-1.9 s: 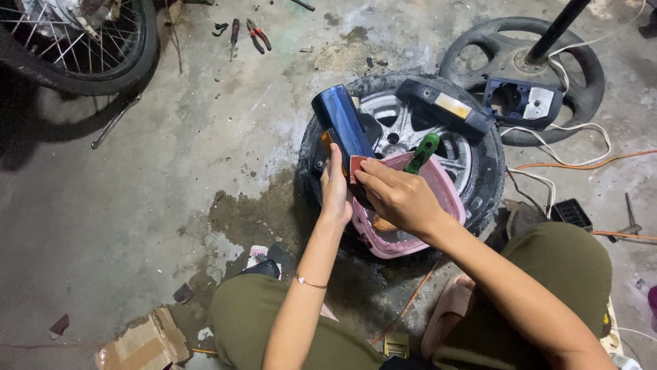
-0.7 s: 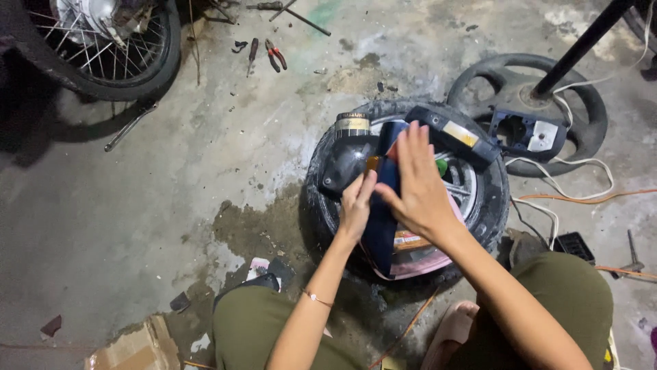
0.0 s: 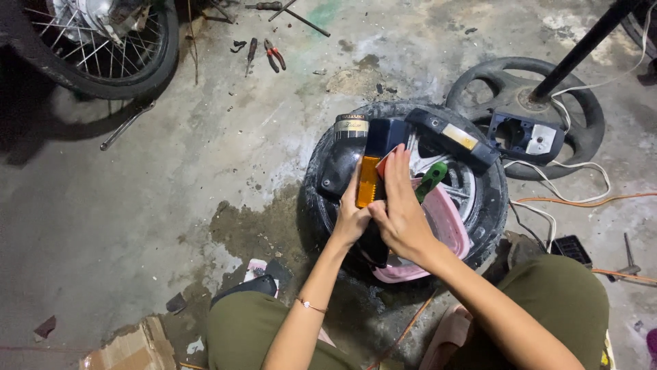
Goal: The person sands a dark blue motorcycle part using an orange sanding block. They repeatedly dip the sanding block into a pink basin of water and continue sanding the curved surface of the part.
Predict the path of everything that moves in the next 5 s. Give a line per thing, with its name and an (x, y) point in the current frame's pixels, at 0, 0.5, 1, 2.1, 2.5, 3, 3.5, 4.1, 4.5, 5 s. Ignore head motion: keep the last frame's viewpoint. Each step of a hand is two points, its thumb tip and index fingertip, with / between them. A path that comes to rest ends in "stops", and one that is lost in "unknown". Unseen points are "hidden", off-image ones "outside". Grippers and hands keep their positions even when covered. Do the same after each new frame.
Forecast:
dark blue motorcycle cover with amber reflector: (378, 180) (373, 179) (387, 195) (407, 212) (396, 215) (372, 201) (381, 202) (375, 198) (376, 198) (383, 199)
orange-red sanding block: (385, 164) (378, 176) (419, 129) (462, 129) (430, 150) (374, 178) (404, 143) (383, 179) (384, 179) (402, 138)
left hand: (384, 205)/(363, 157) (379, 210)/(360, 158) (383, 220)/(380, 172) (408, 206)/(413, 208) (394, 203)/(401, 212) (377, 201)/(374, 179) (386, 210)/(376, 173) (382, 200)/(366, 164) (382, 202)/(368, 165) (389, 204)/(377, 164)
right hand: (370, 202)/(388, 155) (365, 226)/(380, 164) (405, 163)/(428, 112) (481, 134)/(490, 115) (436, 158)/(439, 138) (376, 205)/(376, 169) (396, 166)/(406, 130) (373, 218)/(386, 170) (375, 220)/(386, 170) (396, 165)/(406, 125)

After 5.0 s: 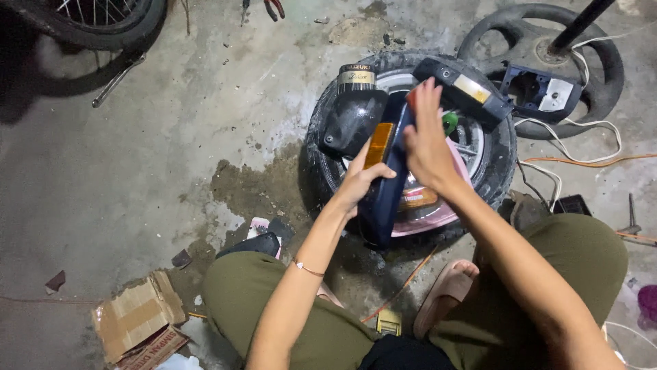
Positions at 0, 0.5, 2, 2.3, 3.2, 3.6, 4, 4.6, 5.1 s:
dark blue motorcycle cover with amber reflector: (388, 166) (383, 164) (383, 167) (387, 168) (377, 156) (379, 157) (379, 162) (386, 157) (375, 151)
orange-red sanding block: (413, 99) (395, 121) (411, 106) (424, 95) (388, 134) (387, 137) (389, 142) (422, 88) (385, 123)
left hand: (395, 173)/(383, 128) (389, 166)/(376, 127) (387, 175)/(381, 130) (391, 172)/(382, 125) (385, 165)/(377, 121) (386, 167)/(379, 121) (387, 171)/(380, 126) (385, 167)/(385, 127) (373, 157)/(373, 130)
right hand: (405, 130)/(417, 84) (383, 160)/(397, 108) (390, 146)/(413, 93) (400, 134)/(422, 86) (369, 189)/(383, 125) (364, 192)/(384, 129) (378, 171)/(396, 122) (404, 120)/(427, 75) (381, 148)/(387, 111)

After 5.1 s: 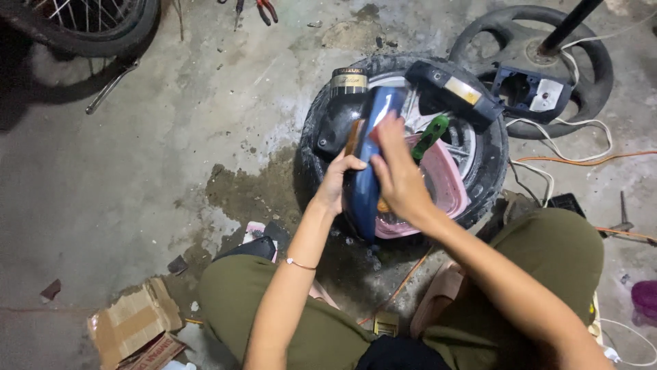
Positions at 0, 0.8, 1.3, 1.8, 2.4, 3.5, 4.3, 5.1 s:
dark blue motorcycle cover with amber reflector: (368, 159) (357, 142) (367, 162) (364, 155) (344, 161) (357, 163) (353, 163) (370, 171)
orange-red sanding block: (376, 134) (386, 172) (367, 146) (359, 148) (350, 166) (362, 139) (361, 146) (383, 102)
left hand: (365, 166)/(365, 139) (340, 146)/(333, 135) (357, 128)/(378, 140) (352, 130)/(375, 142) (337, 139)/(329, 135) (348, 141)/(342, 140) (347, 140)/(341, 136) (366, 142)/(364, 132)
right hand: (372, 158)/(377, 122) (386, 176)/(384, 169) (379, 163)/(367, 141) (358, 177)/(358, 143) (349, 201)/(349, 161) (357, 175)/(358, 136) (358, 182)/(355, 146) (387, 130)/(386, 96)

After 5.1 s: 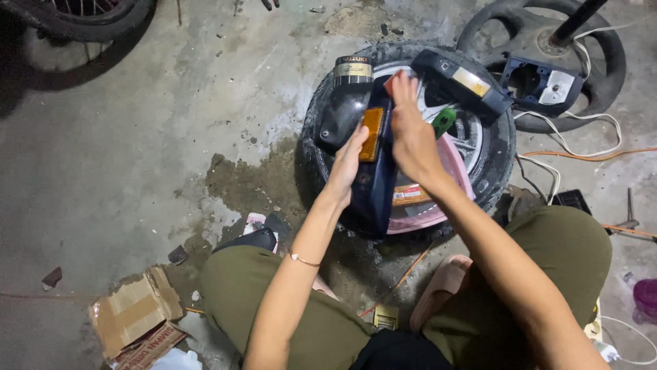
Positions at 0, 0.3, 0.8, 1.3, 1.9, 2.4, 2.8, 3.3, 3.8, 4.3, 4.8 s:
dark blue motorcycle cover with amber reflector: (377, 156) (351, 134) (354, 138) (368, 130) (393, 173) (402, 158) (389, 154) (394, 153) (336, 139) (360, 152) (366, 156)
orange-red sanding block: (392, 84) (348, 155) (358, 153) (351, 155) (396, 127) (424, 110) (421, 116) (422, 122) (402, 124) (376, 125) (378, 116)
left hand: (374, 126)/(372, 116) (328, 112)/(352, 119) (335, 119)/(358, 124) (348, 112)/(369, 123) (382, 131)/(395, 120) (385, 140)/(372, 118) (364, 118)/(373, 112) (391, 124)/(388, 128) (301, 114)/(310, 114) (333, 120)/(344, 127) (346, 120)/(355, 126)
right hand: (396, 114)/(396, 78) (348, 209)/(346, 156) (354, 205)/(356, 151) (354, 193)/(350, 152) (429, 113)/(403, 111) (422, 113)/(422, 109) (419, 122)/(416, 117) (414, 127)/(409, 121) (388, 173)/(383, 169) (388, 148)/(373, 125) (384, 137)/(373, 115)

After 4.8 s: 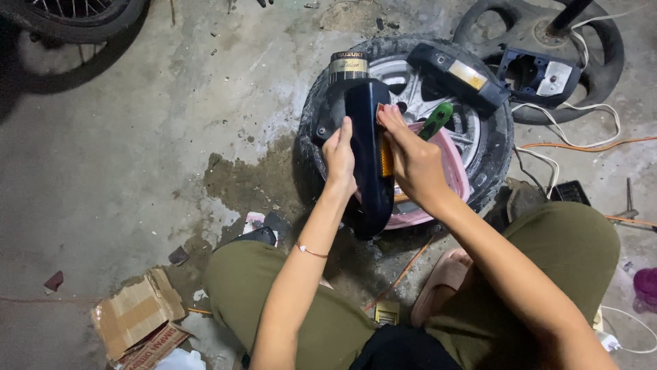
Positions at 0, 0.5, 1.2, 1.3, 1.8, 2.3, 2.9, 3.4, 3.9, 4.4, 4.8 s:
dark blue motorcycle cover with amber reflector: (370, 154) (343, 144) (386, 162) (381, 158) (375, 165) (378, 165) (375, 167) (376, 170) (374, 157) (426, 129) (491, 108)
orange-red sanding block: (382, 113) (390, 115) (401, 118) (403, 118) (391, 122) (432, 108) (398, 128) (435, 90) (399, 144) hidden hidden
left hand: (348, 118)/(357, 123) (311, 114)/(323, 120) (366, 131)/(373, 148) (358, 128)/(368, 144) (356, 129)/(366, 136) (364, 127)/(370, 142) (364, 125)/(371, 136) (368, 127)/(375, 133) (362, 117)/(376, 125) (367, 113)/(380, 121) (385, 180)/(370, 155)
right hand: (389, 135)/(377, 113) (403, 151)/(396, 147) (402, 140)/(393, 121) (407, 136)/(398, 115) (398, 139)/(385, 128) (432, 104)/(439, 88) (398, 123)/(402, 116) (436, 88)/(432, 82) (401, 138)/(394, 130) (448, 82)/(452, 93) (540, 70)/(498, 74)

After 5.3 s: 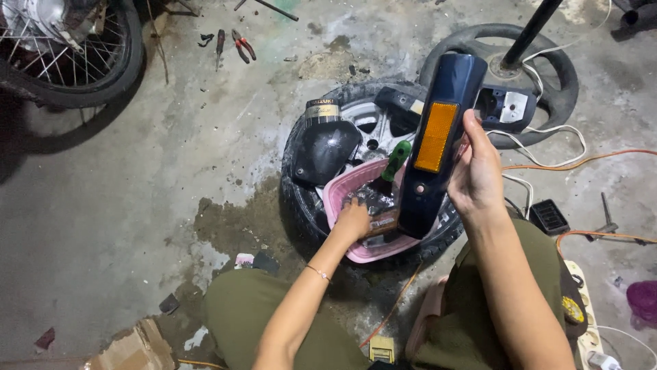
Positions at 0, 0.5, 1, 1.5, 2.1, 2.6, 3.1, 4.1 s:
dark blue motorcycle cover with amber reflector: (439, 144) (392, 158) (328, 158) (316, 153) (322, 149) (270, 150) (267, 148) (332, 161)
orange-red sanding block: hidden hidden (364, 173) (350, 163) (325, 169) (367, 184) (376, 167) (395, 133)
left hand: (369, 220)/(362, 209) (357, 147)/(371, 149) (296, 141)/(339, 151) (300, 143)/(297, 146) (311, 145)/(312, 146) (237, 146)/(247, 149) (244, 142)/(241, 147) (351, 179)/(342, 175)
right hand: (470, 109)/(454, 112) (410, 133)/(411, 125) (374, 177)/(377, 165) (366, 180)/(348, 162) (344, 182)/(326, 167) (372, 185)/(372, 169) (371, 212)/(365, 204) (398, 156)/(391, 133)

